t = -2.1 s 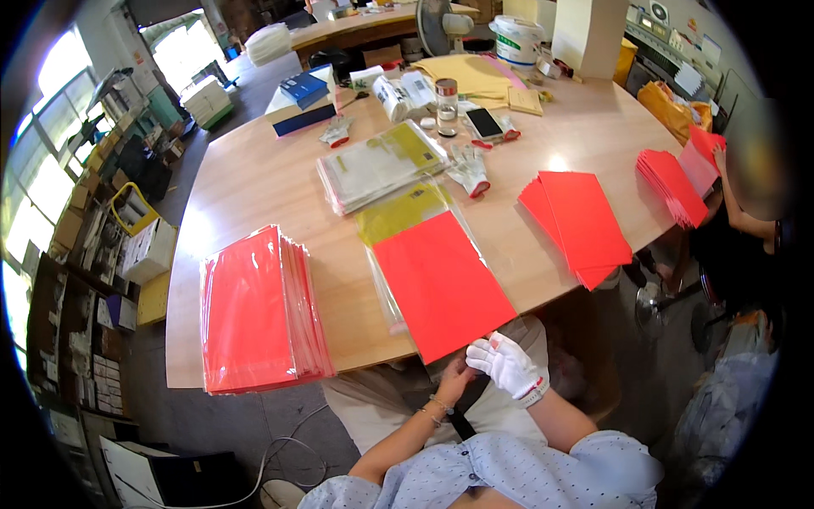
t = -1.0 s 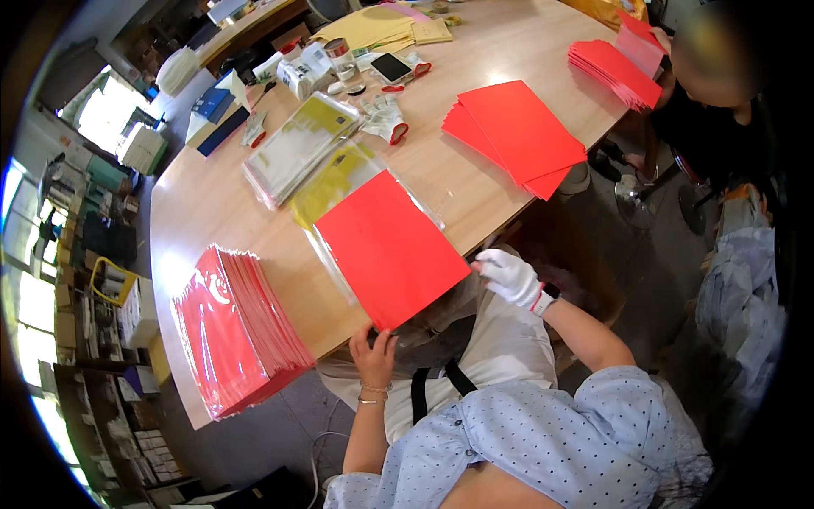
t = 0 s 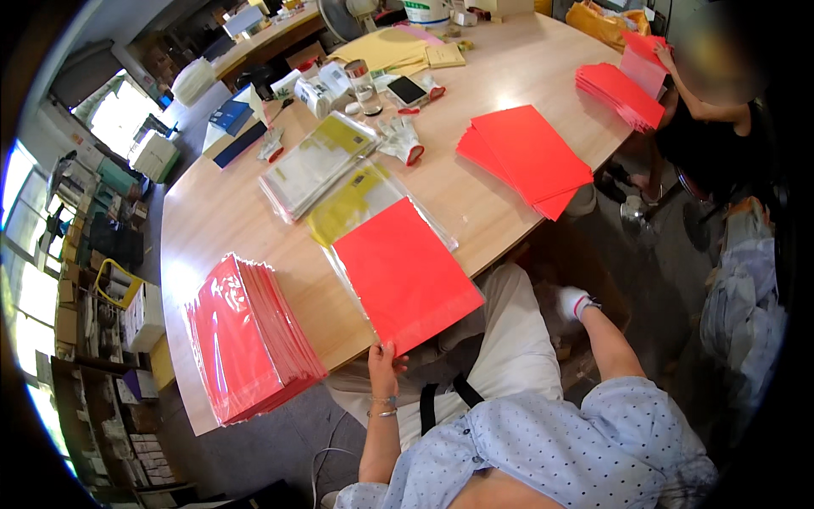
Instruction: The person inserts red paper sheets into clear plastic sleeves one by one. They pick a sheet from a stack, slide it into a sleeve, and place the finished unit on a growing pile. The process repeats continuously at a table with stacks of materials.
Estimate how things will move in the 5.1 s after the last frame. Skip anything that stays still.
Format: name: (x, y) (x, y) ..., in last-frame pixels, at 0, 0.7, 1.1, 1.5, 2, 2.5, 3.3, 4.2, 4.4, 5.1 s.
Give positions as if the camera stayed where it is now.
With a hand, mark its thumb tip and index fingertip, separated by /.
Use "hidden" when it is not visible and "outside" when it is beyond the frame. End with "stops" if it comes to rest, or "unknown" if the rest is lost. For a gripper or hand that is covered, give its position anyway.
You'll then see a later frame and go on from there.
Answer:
red sheet in clear sleeve: (407, 274) (223, 342) stops
red paper sheet: (532, 153) (532, 153) (532, 153) (531, 149) (547, 196) (508, 253) (467, 293) (419, 253) stops
clear plastic sleeve with yellow print: hidden (377, 238) (377, 238) (377, 238) (382, 233) (371, 234) (371, 241) (419, 253) stops
left hand: (389, 343)/(390, 340) (207, 409)/(201, 396) (216, 415)/(202, 410) (337, 349)/(337, 344) (399, 285)/(395, 278) (382, 284)/(383, 280) (400, 298)/(379, 286) (424, 338)/(433, 332) (416, 338)/(432, 334) (416, 346)/(409, 335)
right hand: (556, 298)/(551, 289) (270, 360)/(266, 352) (364, 317)/(357, 312) (537, 194)/(539, 184) (573, 249)/(582, 241) (580, 260)/(572, 254) (535, 312)/(530, 316) (456, 326)/(455, 324) (428, 344)/(431, 341) (517, 287)/(510, 267)

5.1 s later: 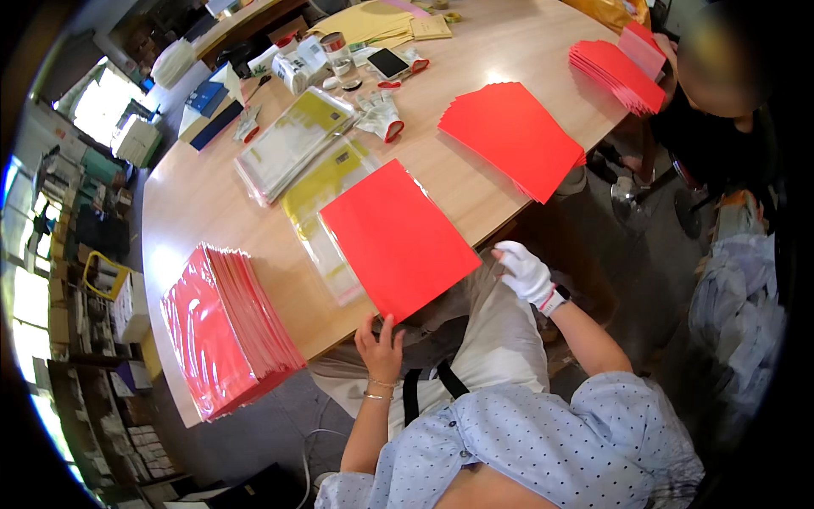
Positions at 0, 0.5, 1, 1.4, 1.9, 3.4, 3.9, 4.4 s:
red paper sheet: (399, 241) (400, 244) (287, 279) (205, 332) stops
clear plastic sleeve with yellow print: (399, 241) (399, 244) (288, 278) (205, 332) stops
red paper sheet: (516, 140) (516, 140) (516, 140) (516, 140) (516, 140) (440, 291) (432, 302) (397, 237)
clear plastic sleeve with yellow print: (318, 214) (318, 214) (318, 214) (318, 214) (318, 214) (345, 207) (353, 211) (399, 236)
left hand: (398, 332)/(390, 321) (383, 320)/(383, 328) (279, 372)/(274, 360) (198, 400)/(190, 389) (255, 419)/(250, 406) (343, 272)/(346, 265) (424, 292)/(417, 279) (429, 318)/(425, 304)
right hand: (504, 272)/(497, 252) (477, 258)/(485, 254) (387, 312)/(371, 297) (248, 359)/(244, 350) (574, 210)/(574, 206) (518, 311)/(510, 308) (509, 332)/(500, 326) (455, 293)/(448, 296)

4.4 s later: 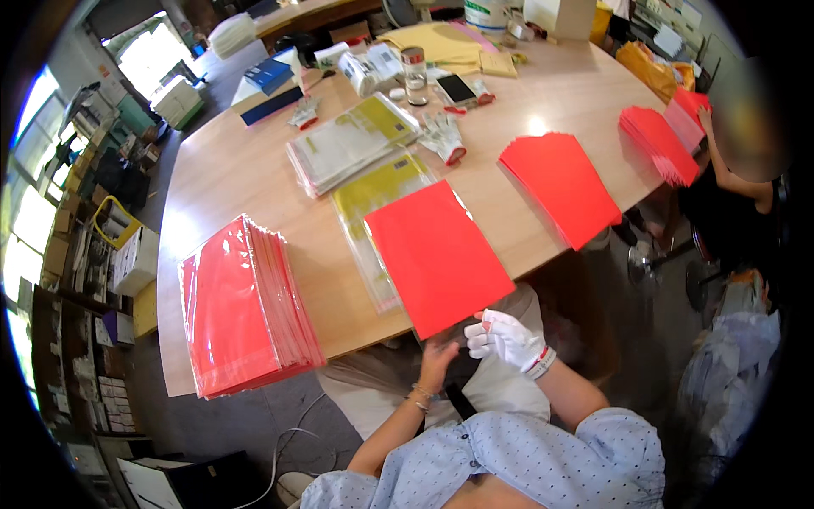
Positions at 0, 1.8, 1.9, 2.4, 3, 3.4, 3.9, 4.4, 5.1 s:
red paper sheet: (439, 257) (433, 266) (373, 274) (230, 301) (223, 308) stops
clear plastic sleeve with yellow print: (439, 257) (435, 267) (374, 276) (230, 302) (223, 308) stops
red paper sheet: (565, 188) (565, 188) (565, 188) (565, 188) (571, 187) (566, 224) (570, 223) (486, 294) (477, 301)
clear plastic sleeve with yellow print: (362, 223) (362, 223) (362, 223) (362, 223) (362, 223) (406, 224) (405, 221) (398, 214) (397, 225)
left hand: (450, 341)/(449, 327) (398, 325)/(399, 323) (343, 347)/(337, 335) (196, 371)/(191, 357) (304, 369)/(305, 367) (385, 285)/(385, 274) (386, 262)/(382, 254) (377, 259)/(372, 253) (437, 283)/(428, 269)
right hand: (487, 320)/(478, 323) (489, 306)/(485, 296) (449, 322)/(436, 304) (271, 336)/(266, 329) (577, 250)/(581, 229) (566, 290)/(574, 280) (608, 258)/(605, 252) (550, 319)/(543, 316) (540, 337)/(536, 332)

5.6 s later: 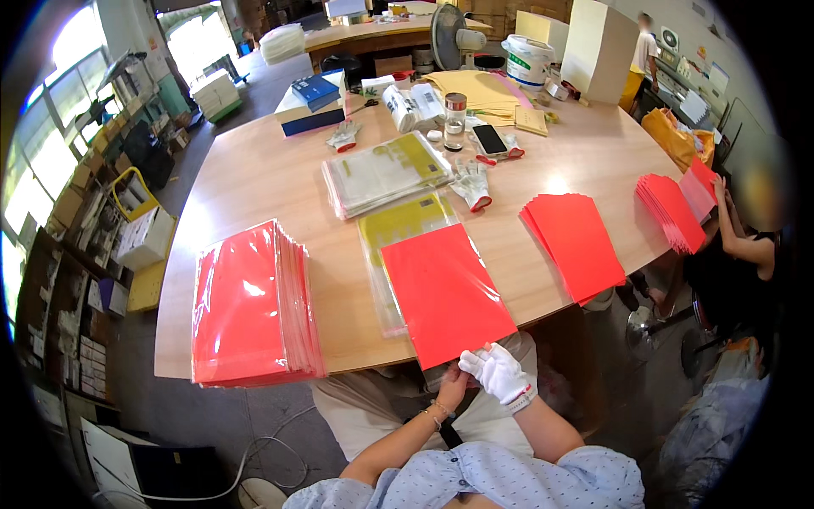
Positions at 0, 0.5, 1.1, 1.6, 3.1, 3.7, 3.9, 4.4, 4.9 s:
red paper sheet: (446, 293) (449, 299) (448, 298) (445, 303) (236, 304) stops
clear plastic sleeve with yellow print: (446, 293) (450, 299) (449, 298) (446, 303) (236, 304) stops
red paper sheet: (576, 246) (576, 246) (576, 246) (576, 246) (576, 246) (588, 247) (584, 278) (551, 311) (492, 345)
clear plastic sleeve with yellow print: (388, 242) (388, 242) (388, 242) (388, 242) (388, 242) (388, 242) (422, 260) (417, 254) (415, 247)
left hand: (470, 369)/(472, 361) (415, 371)/(429, 369) (404, 374)/(399, 366) (401, 364)/(396, 375) (171, 399)/(160, 384) (405, 315)/(405, 297) (398, 305)/(397, 300) (398, 291)/(397, 290) (400, 297)/(402, 297)
right hand: (493, 345)/(484, 347) (429, 381)/(427, 379) (536, 365)/(540, 348) (503, 337)/(507, 338) (455, 328)/(454, 323) (583, 302)/(586, 300) (571, 338)/(581, 329) (595, 336)/(591, 323) (542, 369)/(538, 367)

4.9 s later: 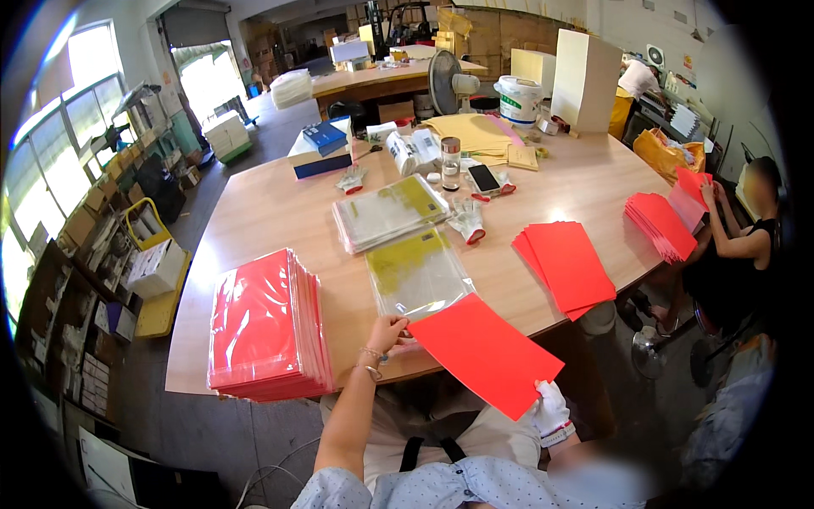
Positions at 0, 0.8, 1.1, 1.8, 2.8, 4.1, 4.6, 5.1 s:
red paper sheet: (486, 352) (454, 321) (451, 323) (451, 326) (446, 327) (259, 322) stops
clear plastic sleeve with yellow print: (418, 277) (452, 317) (452, 318) (455, 323) (451, 324) (259, 322) stops
red paper sheet: (570, 265) (570, 265) (570, 265) (570, 265) (570, 265) (570, 265) (574, 262) (575, 294)
clear plastic sleeve with yellow print: hidden (398, 274) (398, 274) (398, 274) (398, 274) (398, 274) (398, 274) (428, 291)
left hand: (405, 323)/(407, 323) (474, 395)/(476, 389) (442, 395)/(444, 386) (415, 393)/(430, 399) (415, 378)/(416, 379) (245, 399)/(239, 387) (411, 346)/(412, 327) (406, 329)/(408, 323)
right hand: (539, 381)/(535, 379) (497, 368)/(490, 370) (477, 385)/(472, 388) (579, 406)/(583, 405) (506, 358)/(507, 352) (582, 365)/(581, 365) (563, 314)/(563, 299) (568, 347)/(573, 341)

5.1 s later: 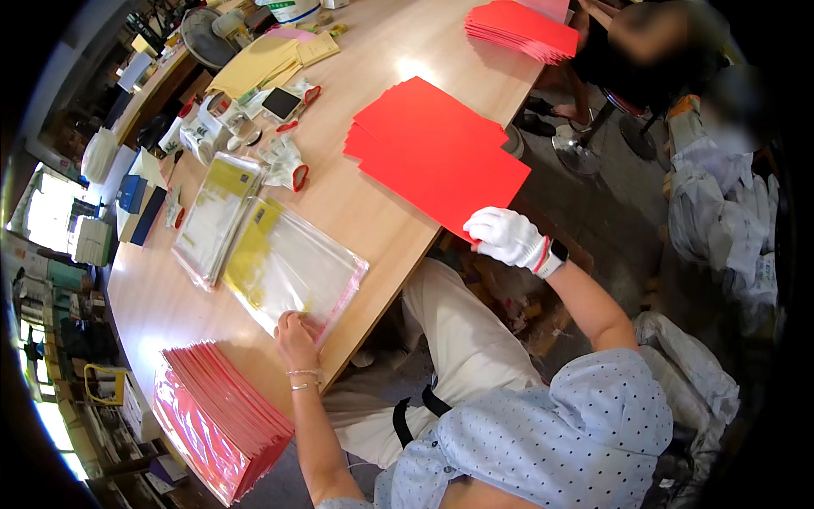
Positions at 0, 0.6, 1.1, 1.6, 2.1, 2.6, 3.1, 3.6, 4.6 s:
red paper sheet: (444, 176) (422, 251) (382, 306) (378, 336) (364, 348) (386, 348) (308, 284) (311, 283) (321, 299)
clear plastic sleeve with yellow print: (293, 271) (287, 274) (274, 268) (292, 276) (287, 310) (325, 298) (308, 284) (311, 283) (321, 299)
left hand: (302, 325)/(299, 318) (297, 314)/(298, 310) (291, 321)/(294, 316) (395, 317)/(384, 302) (392, 348)/(387, 332) (420, 352)/(413, 339) (386, 352)/(387, 340) (356, 352)/(371, 341) (355, 379)/(348, 380)
right hand: (478, 234)/(479, 226) (513, 243)/(496, 229) (474, 299)/(461, 296) (469, 333)/(459, 334) (458, 342)/(444, 341) (477, 351)/(466, 347) (402, 314)/(398, 316) (364, 352)/(361, 347) (410, 299)/(407, 294)

